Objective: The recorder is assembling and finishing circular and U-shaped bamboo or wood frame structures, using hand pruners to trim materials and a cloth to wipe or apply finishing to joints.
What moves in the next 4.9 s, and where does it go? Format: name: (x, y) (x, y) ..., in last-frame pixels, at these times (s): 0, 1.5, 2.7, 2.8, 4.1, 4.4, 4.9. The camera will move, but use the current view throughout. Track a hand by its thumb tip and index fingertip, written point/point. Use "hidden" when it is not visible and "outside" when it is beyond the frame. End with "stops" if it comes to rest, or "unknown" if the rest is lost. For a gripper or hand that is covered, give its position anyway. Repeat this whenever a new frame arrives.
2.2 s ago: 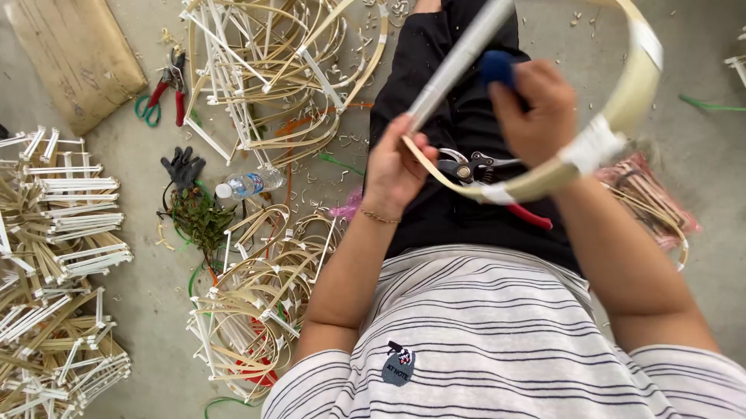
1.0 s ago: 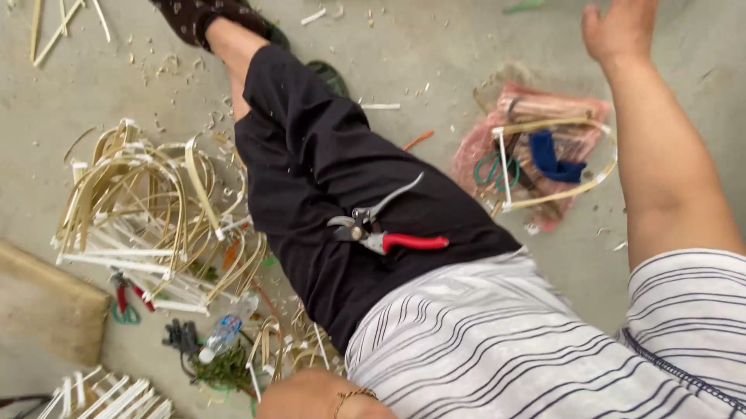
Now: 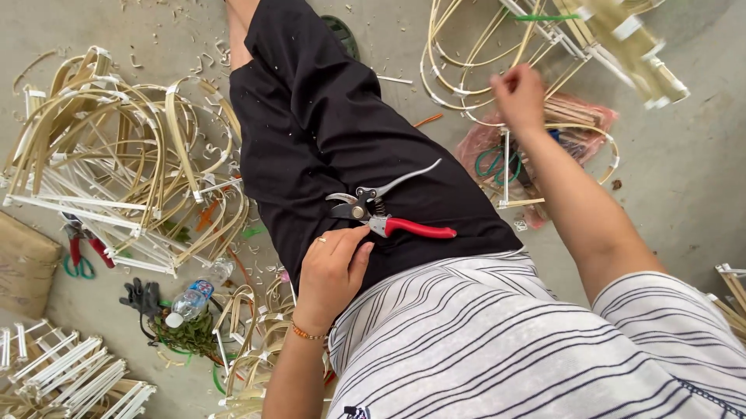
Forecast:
U-shaped bamboo frame with white crossbar: hidden (344, 147) (357, 200) (355, 201) (299, 314) (298, 316) (256, 284)
bundle of bamboo frames with green tie: (554, 49) (513, 48) stops
left hand: (371, 246)/(365, 231) (289, 193)/(277, 166) (258, 217)/(207, 202) (250, 222)/(203, 201) (345, 296)/(343, 283) (353, 300)/(343, 295) (268, 237)/(240, 216)
right hand: (487, 85)/(502, 78) (426, 241)/(419, 200) (410, 163)/(405, 128) (413, 165)/(409, 132) (367, 272)/(396, 273) (369, 274)/(398, 270) (406, 212)/(378, 146)

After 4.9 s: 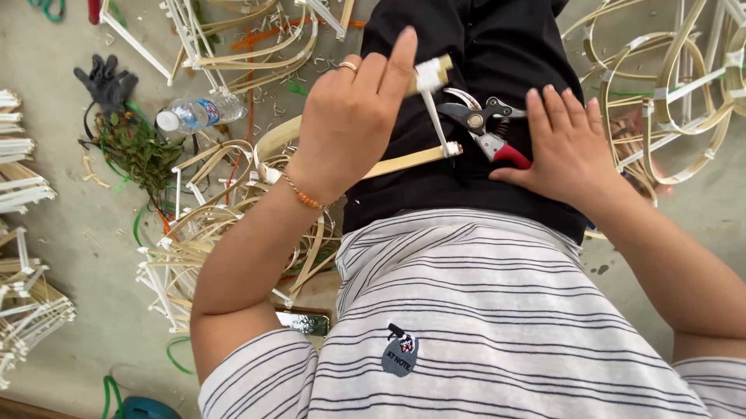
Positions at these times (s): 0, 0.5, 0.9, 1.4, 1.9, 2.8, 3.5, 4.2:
U-shaped bamboo frame with white crossbar: (361, 134) (397, 192) (416, 239) (410, 218) (436, 154) (409, 236) (410, 234) (406, 225)
pruning shears with red and gray handles: (492, 128) (561, 142) (544, 170) (535, 126) (597, 60) (542, 171) (548, 170) (526, 163)
left hand: (411, 94)/(415, 47) (422, 62)/(437, 73) (473, 126)/(492, 117) (474, 121)/(490, 114) (394, 107)/(431, 74) (482, 120)/(479, 130) (472, 126)/(492, 108) (469, 130)/(483, 126)
right hand: (497, 174)/(531, 94) (542, 208)/(539, 172) (530, 230)/(529, 146) (520, 182)/(524, 152) (524, 117)/(534, 73) (529, 206)/(532, 181) (530, 230)/(532, 149) (512, 210)/(509, 158)

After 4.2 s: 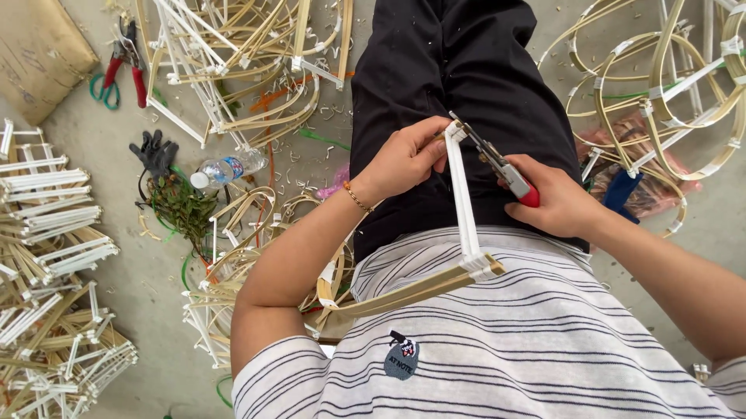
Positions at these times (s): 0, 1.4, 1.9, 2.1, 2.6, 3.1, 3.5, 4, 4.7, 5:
U-shaped bamboo frame with white crossbar: (402, 239) (450, 4) (586, 107) (572, 97) (586, 90) (529, 50) (538, 52) (530, 40) (553, 41) (580, 24)
blue cloth: (621, 193) (603, 188) (646, 128) (613, 77) (533, 118) (693, 97) (604, 95) (528, 94) (616, 99) (518, 98)
pruning shears with red and gray handles: (501, 166) (481, 160) stops
left hand: (448, 143)/(461, 137) outside (487, 147)/(480, 112) (488, 157)/(480, 129) (496, 155)/(484, 127) (457, 37)/outside (626, 98)/outside (495, 119)/(478, 110) (485, 92)/(463, 100) (509, 91)/(487, 91)
right hand: (507, 212)/(496, 163) (602, 198)/(603, 199) (638, 175)/(663, 121) (585, 131)/(591, 94) (560, 140)/(559, 93) (674, 138)/(685, 75) (555, 82)/(547, 88) (571, 73)/(545, 56) (620, 108)/(623, 70) (561, 132)/(556, 100)

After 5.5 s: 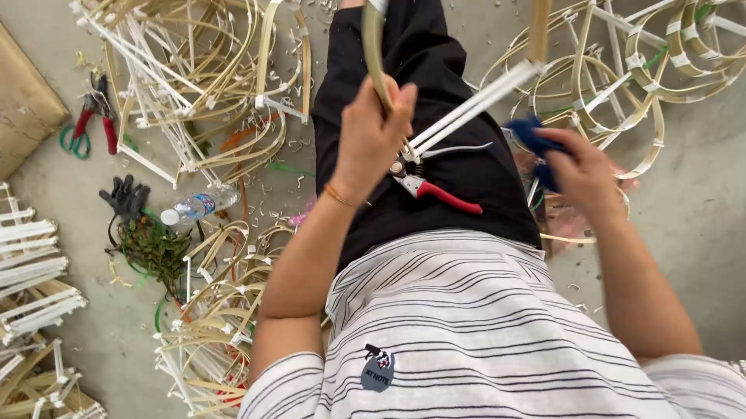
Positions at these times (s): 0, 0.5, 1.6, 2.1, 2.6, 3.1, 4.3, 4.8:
U-shaped bamboo frame with white crossbar: (455, 58) (442, 88) (438, 130) (333, 63) (455, 95) (467, 95) (429, 71) (437, 27)
blue cloth: (536, 145) (553, 202) (553, 202) (560, 182) (605, 166) (492, 129) (456, 124) (399, 100)
left hand: (413, 90)/(398, 101) (365, 93)/(373, 103) (352, 67)/(344, 55) (358, 132)/(373, 123) (422, 133)/(438, 128) (408, 145)/(426, 128) (393, 152)/(407, 124) (392, 141)/(396, 121)
right hand: (549, 156)/(539, 134) (560, 113)/(510, 102) (542, 105)/(519, 81) (557, 185)/(574, 182) (639, 152)/(637, 149) (492, 94)/(493, 57) (430, 96)/(425, 66) (382, 99)/(393, 92)

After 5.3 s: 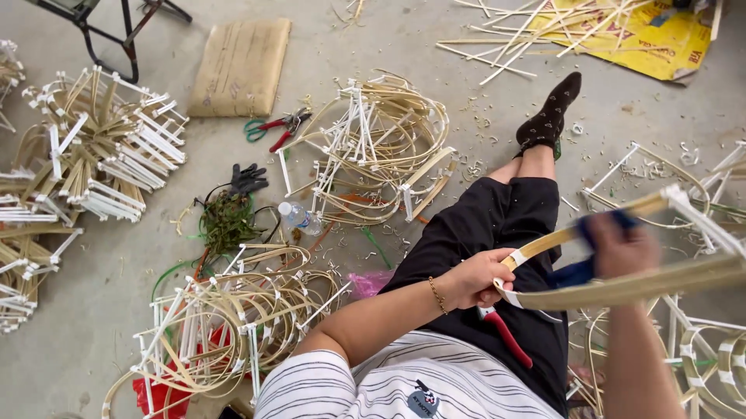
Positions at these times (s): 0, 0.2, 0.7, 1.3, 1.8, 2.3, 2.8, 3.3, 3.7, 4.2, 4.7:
U-shaped bamboo frame with white crossbar: (618, 250) (619, 243) (619, 244) (645, 249) (618, 274) (588, 259) (599, 274) (598, 277) (608, 287) (543, 255) (524, 284)
blue cloth: (594, 244) (574, 240) (565, 252) (557, 253) (639, 238) (577, 287) (581, 272) (640, 248) (607, 268) (597, 269) (578, 275)
left hand: (511, 278)/(528, 260) (515, 274)/(524, 262) (520, 279)/(529, 268) (523, 284)/(538, 271) (511, 299)/(529, 284) (519, 288)/(530, 241) (522, 287)/(539, 267) (519, 307)/(537, 294) (516, 309)/(531, 301) (524, 298)/(534, 304) (519, 291)/(530, 296)
right hand: (592, 216)/(594, 223) (564, 227)/(575, 234) (572, 230)/(578, 226) (540, 250)/(551, 251) (611, 226)/(611, 235) (563, 272)/(554, 262) (580, 274)/(584, 258) (608, 245)/(616, 248) (581, 260)/(592, 262) (591, 257)/(598, 268) (557, 273)/(563, 268)

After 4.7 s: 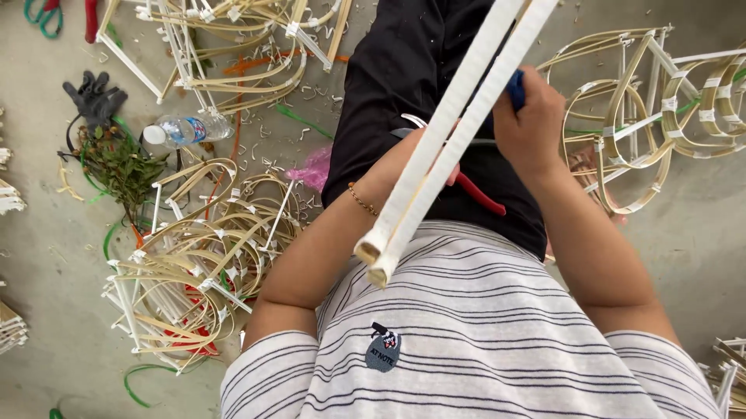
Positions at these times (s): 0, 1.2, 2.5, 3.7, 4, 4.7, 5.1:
U-shaped bamboo frame with white crossbar: (457, 128) (486, 10) (502, 75) (452, 125) (451, 124) (451, 121) (435, 113)
blue cloth: (515, 91) (549, 206) (549, 206) hidden hidden hidden hidden
left hand: (454, 142)/(469, 138) outside (447, 204)/(439, 166) (350, 60)/(371, 33) (355, 62)/(373, 42) (397, 89)/(370, 46) (368, 113)/(368, 83)
right hand: (493, 93)/(497, 83) (660, 106)/(667, 91) (600, 50)/(562, 49) (515, 114)/(504, 92) (516, 113)/(511, 87) (506, 106)/(524, 69) (507, 112)/(533, 69)

